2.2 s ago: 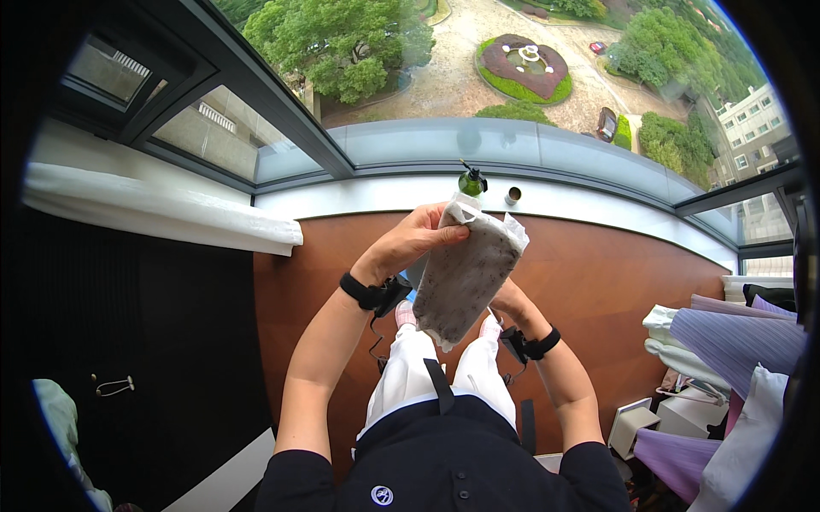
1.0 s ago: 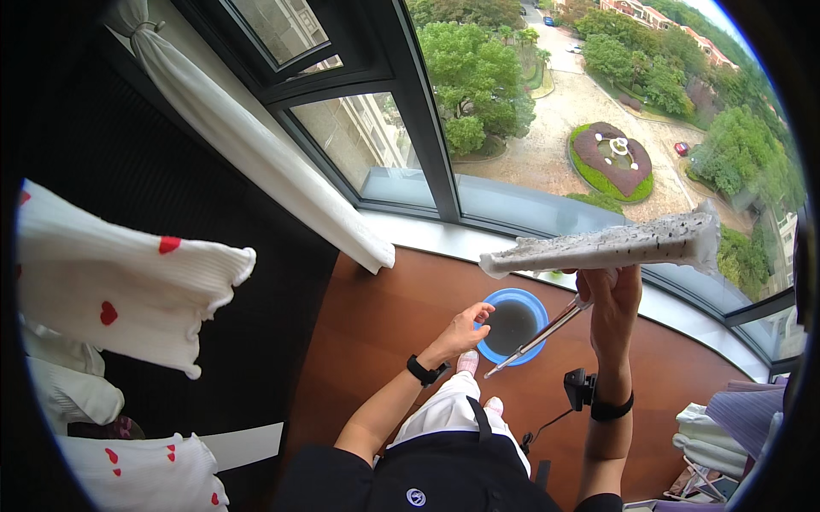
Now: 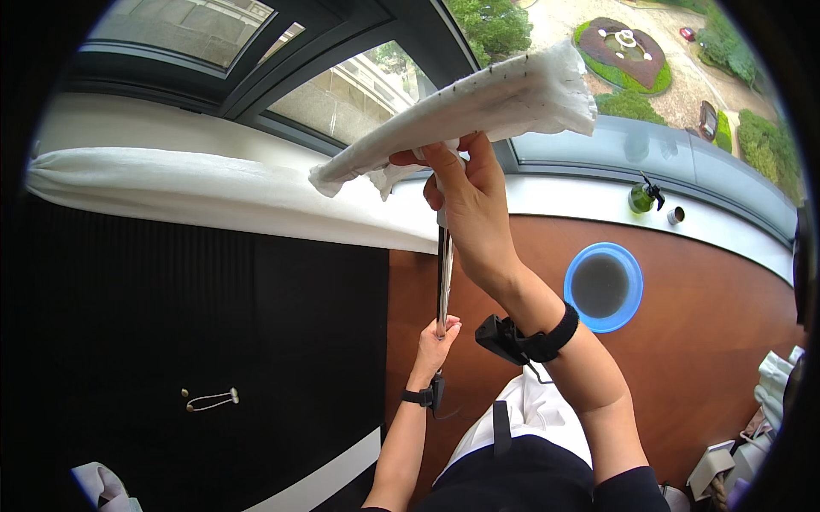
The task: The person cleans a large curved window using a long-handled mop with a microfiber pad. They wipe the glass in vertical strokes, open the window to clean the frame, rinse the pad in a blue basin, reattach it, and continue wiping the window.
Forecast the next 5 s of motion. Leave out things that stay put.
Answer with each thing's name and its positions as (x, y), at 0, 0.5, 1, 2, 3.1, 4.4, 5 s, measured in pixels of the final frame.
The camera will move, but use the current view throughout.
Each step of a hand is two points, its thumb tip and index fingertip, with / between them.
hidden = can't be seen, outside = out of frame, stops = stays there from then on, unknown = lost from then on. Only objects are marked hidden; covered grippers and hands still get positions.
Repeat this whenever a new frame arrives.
long-handled flat mop with white pad: (445, 230) (322, 153) (270, 119) (259, 111) (277, 113) (272, 125) (254, 146)
left hand: (457, 326)/(458, 322) (368, 287)/(370, 294) (321, 290)/(325, 299) (289, 288)/(291, 286) (318, 287)/(319, 285) (307, 291)/(305, 288) (310, 290)/(310, 291)
right hand: (430, 137)/(429, 140) (269, 78)/(270, 81) (240, 59)/(242, 62) (252, 120)/(262, 95) (265, 126)/(267, 99) (261, 131)/(267, 101) (244, 148)/(247, 122)

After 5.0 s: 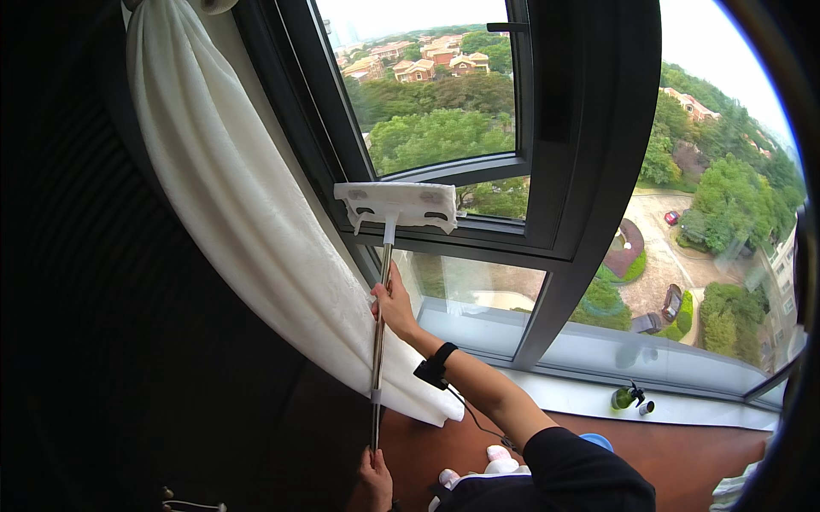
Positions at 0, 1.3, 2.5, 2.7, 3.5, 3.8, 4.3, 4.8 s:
long-handled flat mop with white pad: (383, 288) (369, 282) (367, 278) (364, 278) (297, 152) (282, 135) (330, 225) (349, 243)
left hand: (379, 451)/(371, 449) (410, 436)/(410, 427) (420, 447)/(411, 447) (416, 469)/(413, 474) (406, 402)/(392, 405) (392, 370)/(371, 367) (412, 431)/(392, 431) (424, 445)/(411, 439)
right hand: (380, 288)/(392, 259) (350, 257)/(367, 223) (377, 380)/(383, 385) (372, 381)/(377, 385) (316, 275)/(322, 264) (313, 278)/(323, 256) (360, 360)/(370, 351) (379, 385)/(389, 375)

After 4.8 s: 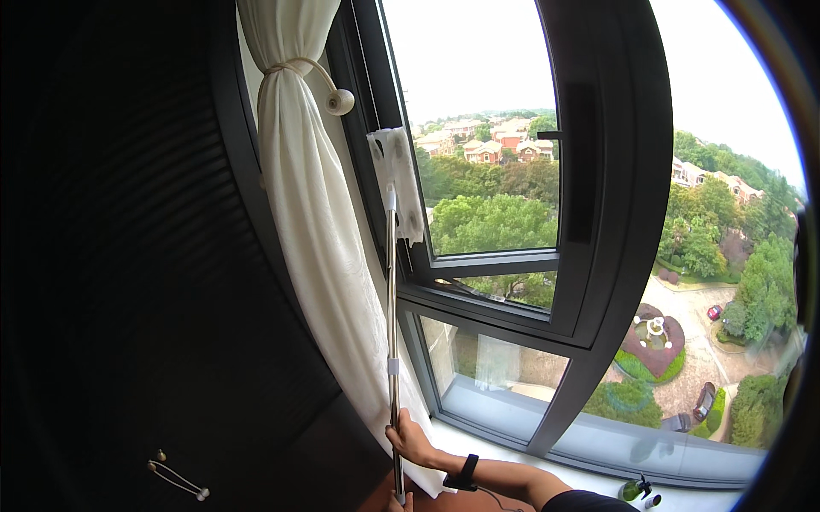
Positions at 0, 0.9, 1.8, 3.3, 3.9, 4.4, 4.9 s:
long-handled flat mop with white pad: (392, 301) (352, 181) (367, 154) (489, 122) (496, 170) (512, 208) (521, 204)
left hand: (413, 493)/(403, 485) (401, 355)/(389, 356) (432, 351)/(415, 353) (487, 365)/(474, 357) (468, 425)/(457, 418) (456, 467)/(452, 462) (479, 447)/(469, 439)
right hand: (387, 426)/(399, 421) (353, 282)/(359, 291) (361, 169)/(366, 189) (494, 201)/(480, 206) (481, 319)/(474, 319) (469, 397)/(467, 393) (486, 356)/(494, 343)

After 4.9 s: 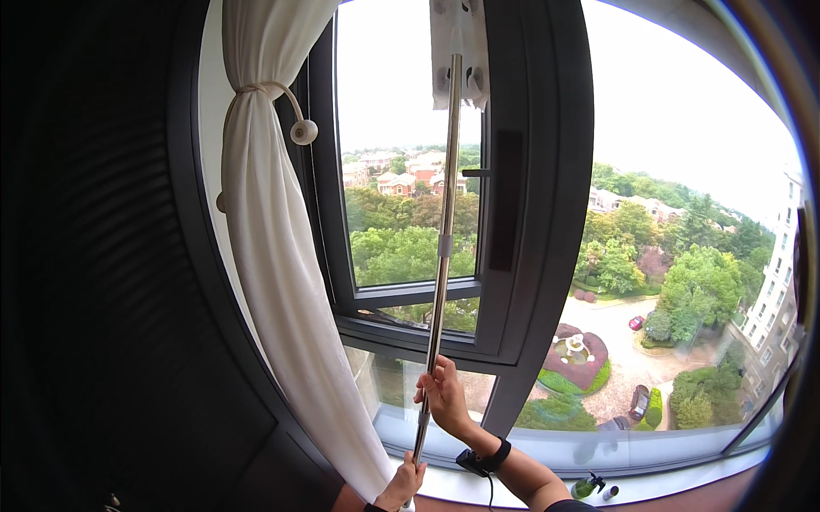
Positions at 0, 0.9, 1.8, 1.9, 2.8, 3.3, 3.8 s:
long-handled flat mop with white pad: (446, 237) (450, 344) (429, 399) (422, 394) (340, 323) (311, 257) (309, 232)
left hand: (425, 466)/(413, 459) outside outside outside outside (368, 502)/(362, 492) (369, 442)/(358, 438)
right hand: (424, 377)/(428, 364) (403, 427)/(420, 419) (373, 480)/(387, 472) (369, 479)/(382, 471) (329, 407)/(344, 392) (314, 343)/(317, 315) (307, 255)/(312, 231)

